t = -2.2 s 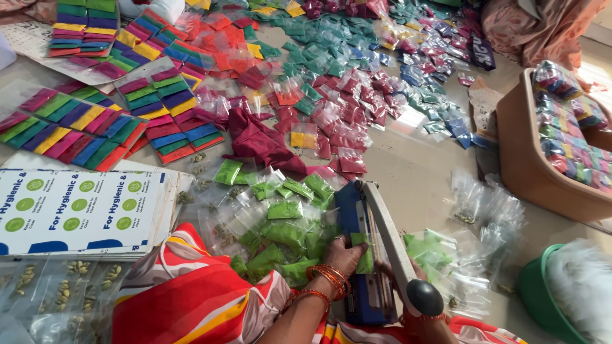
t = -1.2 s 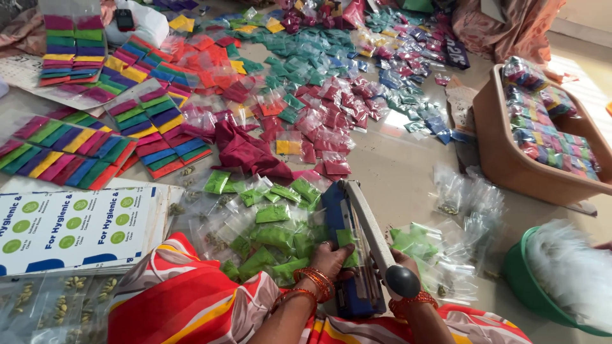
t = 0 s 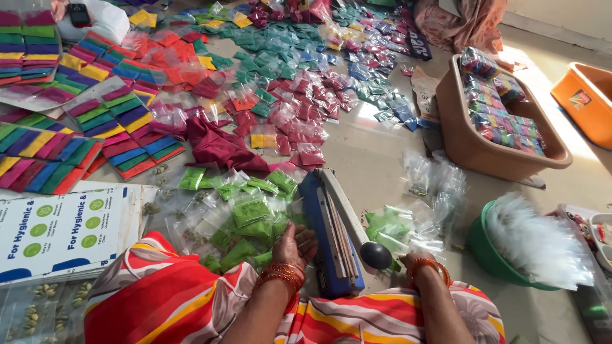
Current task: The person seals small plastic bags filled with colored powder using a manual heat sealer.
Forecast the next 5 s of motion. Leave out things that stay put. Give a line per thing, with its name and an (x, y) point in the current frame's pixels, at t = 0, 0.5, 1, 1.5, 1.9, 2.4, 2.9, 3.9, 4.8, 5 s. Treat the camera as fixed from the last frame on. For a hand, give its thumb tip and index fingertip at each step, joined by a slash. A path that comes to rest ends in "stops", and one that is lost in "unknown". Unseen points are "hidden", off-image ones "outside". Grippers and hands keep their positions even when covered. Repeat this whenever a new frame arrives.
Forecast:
small green powder packet: hidden hidden (376, 235) (359, 221) (346, 219) (362, 224) (372, 242) (338, 244) (327, 239) (329, 239)
left hand: (289, 222)/(302, 226) (297, 224)/(302, 227) (299, 223)/(303, 226) (336, 218)/(333, 208) (342, 223)/(347, 215) (349, 233)/(349, 218) (356, 237)/(358, 226) (321, 229)/(320, 235) (334, 252)/(322, 228) (332, 253)/(324, 226)
right hand: (397, 255)/(404, 264) (408, 236)/(405, 229) (371, 213)/(369, 211) (376, 192)/(380, 193) (374, 205)/(371, 201) (395, 220)/(389, 215) (399, 223)/(393, 211) (355, 231)/(351, 231) (351, 240)/(354, 225) (354, 236)/(353, 228)

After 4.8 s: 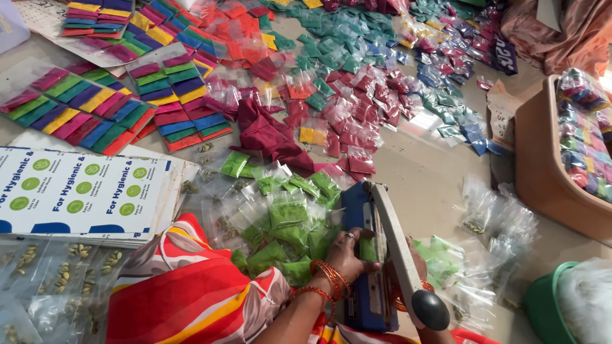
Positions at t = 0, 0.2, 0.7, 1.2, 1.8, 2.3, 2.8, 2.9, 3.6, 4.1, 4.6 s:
blue manual heat sealer: (375, 256) (375, 256) (374, 243) (386, 244) (379, 262) (375, 248) stops
small green powder packet: (369, 248) (370, 249) (366, 244) (365, 245) (370, 244) (366, 247) (368, 243) (369, 240) (371, 236) (365, 235) hidden
left hand: (378, 266)/(368, 237) (376, 267)/(370, 236) (373, 264)/(366, 234) (370, 259)/(354, 222) (372, 252)/(359, 233) (373, 249)/(356, 233) (371, 241)/(357, 230) (372, 237)/(361, 234) (373, 240)/(369, 241) (366, 236)/(365, 239) (327, 213)/(327, 213)
right hand: (392, 253)/(398, 238) (397, 251)/(396, 241) (386, 266)/(406, 233) (383, 269)/(406, 242) (429, 253)/(419, 241) (384, 244)/(389, 242) (385, 248)/(389, 241) (387, 251)/(391, 244) (411, 253)/(400, 246) (415, 253)/(415, 253) (427, 283)/(431, 291)

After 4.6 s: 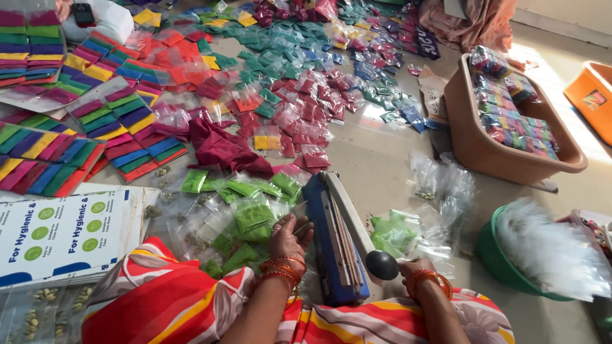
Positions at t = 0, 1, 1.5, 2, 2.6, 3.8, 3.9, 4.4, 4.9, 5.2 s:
small green powder packet: hidden (404, 265) (408, 260) (404, 262) (391, 250) (382, 264) (385, 270) (383, 270) (387, 288) (382, 299)
larger clear bag with green powder: hidden hidden hidden hidden hidden hidden hidden outside (509, 343) (541, 316)
left hand: (292, 217)/(292, 217) (298, 221)/(296, 221) (301, 221)/(300, 221) (304, 222)/(303, 221) (359, 236)/(359, 225) (355, 236)/(386, 247) (358, 233)/(388, 246) (361, 237)/(385, 252) (371, 259)/(391, 274) (365, 267)/(385, 284)
right hand: (396, 264)/(402, 271) (403, 255)/(404, 253) (412, 263)/(407, 260) (409, 271)/(397, 261) (427, 224)/(414, 222) (430, 268)/(427, 256) (434, 280)/(430, 270) outside outside (573, 335)/(566, 337)

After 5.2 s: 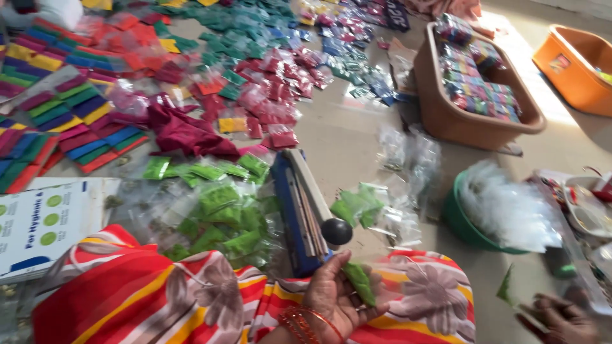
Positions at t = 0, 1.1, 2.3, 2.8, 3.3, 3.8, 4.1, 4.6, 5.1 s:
larger clear bag with green powder: (516, 285) (399, 274) (406, 287) (412, 252) (413, 261) (410, 266) (406, 264) (405, 264) (408, 276)
right hand: (545, 300)/(539, 303) (399, 245)/(401, 236) (401, 259)/(401, 252) (409, 222)/(413, 203) (470, 293)/(482, 281) (457, 317)/(489, 292) unknown

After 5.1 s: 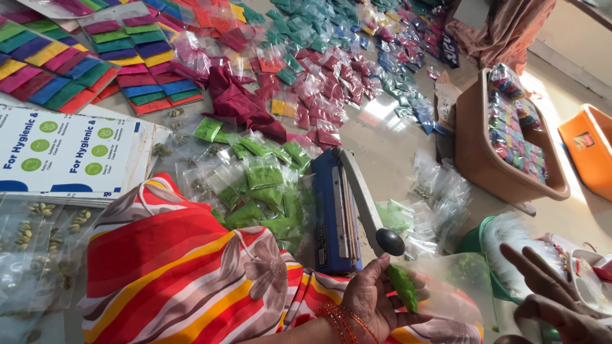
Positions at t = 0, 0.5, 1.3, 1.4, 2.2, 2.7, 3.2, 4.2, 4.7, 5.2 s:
small green powder packet: (403, 287) (404, 291) (405, 289) (404, 289) (405, 291) (404, 293) (410, 295) (402, 315) (343, 251) (332, 231)
larger clear bag with green powder: (453, 289) (452, 297) (455, 308) (455, 309) (453, 309) (458, 297) hidden hidden hidden hidden
left hand: (383, 253)/(409, 272) (383, 256)/(407, 273) (391, 257)/(408, 274) (392, 257)/(410, 275) (393, 258)/(411, 277) (382, 258)/(411, 279) (405, 284)/(416, 282) (405, 293)/(404, 296) (348, 236)/(332, 231) (337, 226)/(327, 222)

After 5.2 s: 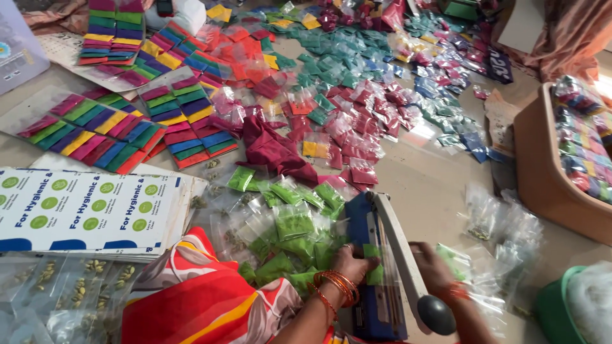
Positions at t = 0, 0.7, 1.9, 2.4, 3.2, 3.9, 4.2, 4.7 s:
blue manual heat sealer: (379, 266) (384, 251) (377, 258) stops
small green powder packet: (374, 264) (375, 256) (370, 251) (369, 248) (382, 247) (336, 227) (318, 223) (318, 223)
small green powder packet: hidden hidden hidden hidden hidden (439, 266) (426, 260) (373, 265)
left hand: (378, 259)/(368, 254) (375, 251)/(367, 251) (379, 248)/(370, 245) (371, 242)/(367, 241) (378, 251)/(373, 252) (324, 235)/(333, 238) (363, 247)/(362, 254) (379, 255)/(369, 255)
right hand: (420, 247)/(414, 244) (390, 269)/(407, 241) (386, 247)/(393, 245) (404, 273)/(404, 261) (433, 260)/(437, 260) (445, 287)/(441, 288) (435, 252)/(428, 246) (408, 254)/(407, 248)

